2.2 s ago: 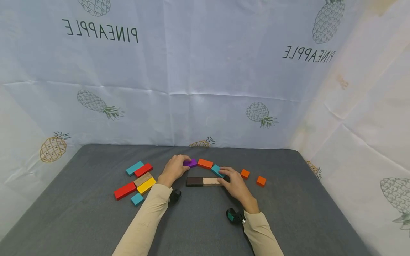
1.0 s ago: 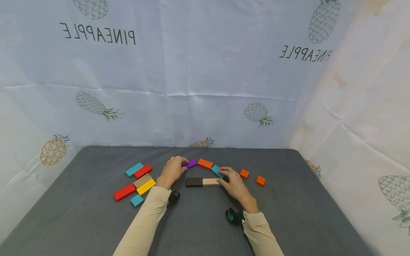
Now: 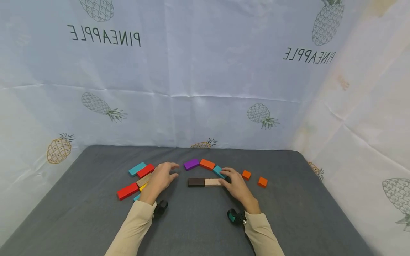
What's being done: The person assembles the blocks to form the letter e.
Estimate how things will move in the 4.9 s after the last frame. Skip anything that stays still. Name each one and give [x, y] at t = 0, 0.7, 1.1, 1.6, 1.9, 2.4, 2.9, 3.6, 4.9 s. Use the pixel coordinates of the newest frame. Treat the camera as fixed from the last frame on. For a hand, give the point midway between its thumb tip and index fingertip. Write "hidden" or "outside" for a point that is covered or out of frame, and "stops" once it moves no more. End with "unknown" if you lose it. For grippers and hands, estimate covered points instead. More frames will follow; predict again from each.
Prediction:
yellow rectangular block: [143, 188] [143, 188] [143, 188] [153, 187] [154, 185] [157, 185] [163, 182] [172, 180] [180, 172]
left hand: [177, 173] [159, 178] [156, 184] [155, 186] [156, 185] [159, 188] [163, 184] [173, 182] [181, 175]

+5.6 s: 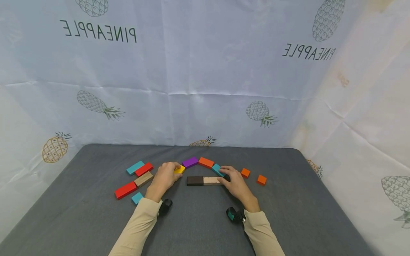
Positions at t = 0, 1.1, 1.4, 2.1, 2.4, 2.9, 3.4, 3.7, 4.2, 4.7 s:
brown wood-grain block: [143, 178] [143, 178] [144, 178] [147, 178] [147, 178] [150, 179] [152, 180] [157, 181] [163, 186] [167, 188]
left hand: [180, 173] [170, 173] [164, 174] [151, 181] [146, 180] [150, 181] [153, 181] [157, 183] [164, 188] [167, 188]

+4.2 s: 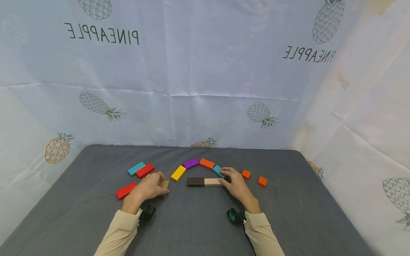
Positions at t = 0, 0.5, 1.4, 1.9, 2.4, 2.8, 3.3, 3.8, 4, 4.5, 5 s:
brown wood-grain block: [164, 186] [168, 189] [172, 188] stops
left hand: [165, 189] [168, 189] [173, 188] [173, 186] [176, 185] stops
right hand: [219, 178] [219, 178] [219, 178] [218, 178] [219, 178] [219, 178] [222, 177] [235, 175] [239, 174] [241, 179] [240, 180]

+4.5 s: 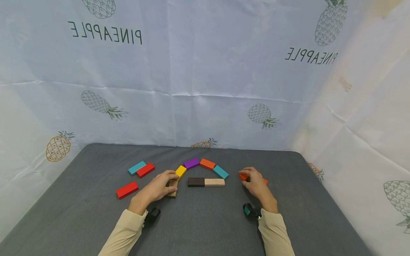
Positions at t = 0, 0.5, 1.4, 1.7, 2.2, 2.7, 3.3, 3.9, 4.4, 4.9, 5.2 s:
small orange square block: [244, 176] [242, 178] [231, 175] [226, 176] [214, 177] [204, 177] [188, 181] [183, 181] stops
right hand: [242, 180] [240, 181] [229, 177] [223, 178] [210, 179] [200, 180] [184, 183] [179, 183] stops

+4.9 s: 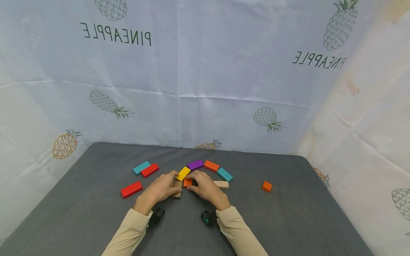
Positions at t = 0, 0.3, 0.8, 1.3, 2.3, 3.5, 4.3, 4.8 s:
right hand: [184, 186] [184, 186] [188, 184] [206, 179] [222, 179] stops

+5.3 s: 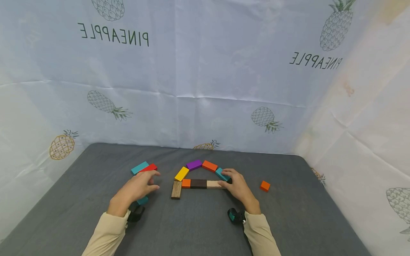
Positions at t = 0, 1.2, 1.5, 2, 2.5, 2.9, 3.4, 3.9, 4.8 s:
long red rectangular block: hidden [133, 188] [133, 187] [142, 185] [154, 189] [163, 195] [171, 204] [177, 212] [178, 211]
left hand: [158, 184] [135, 190] [133, 190] [143, 190] [158, 194] [165, 199] [174, 210] [178, 219] [173, 214]

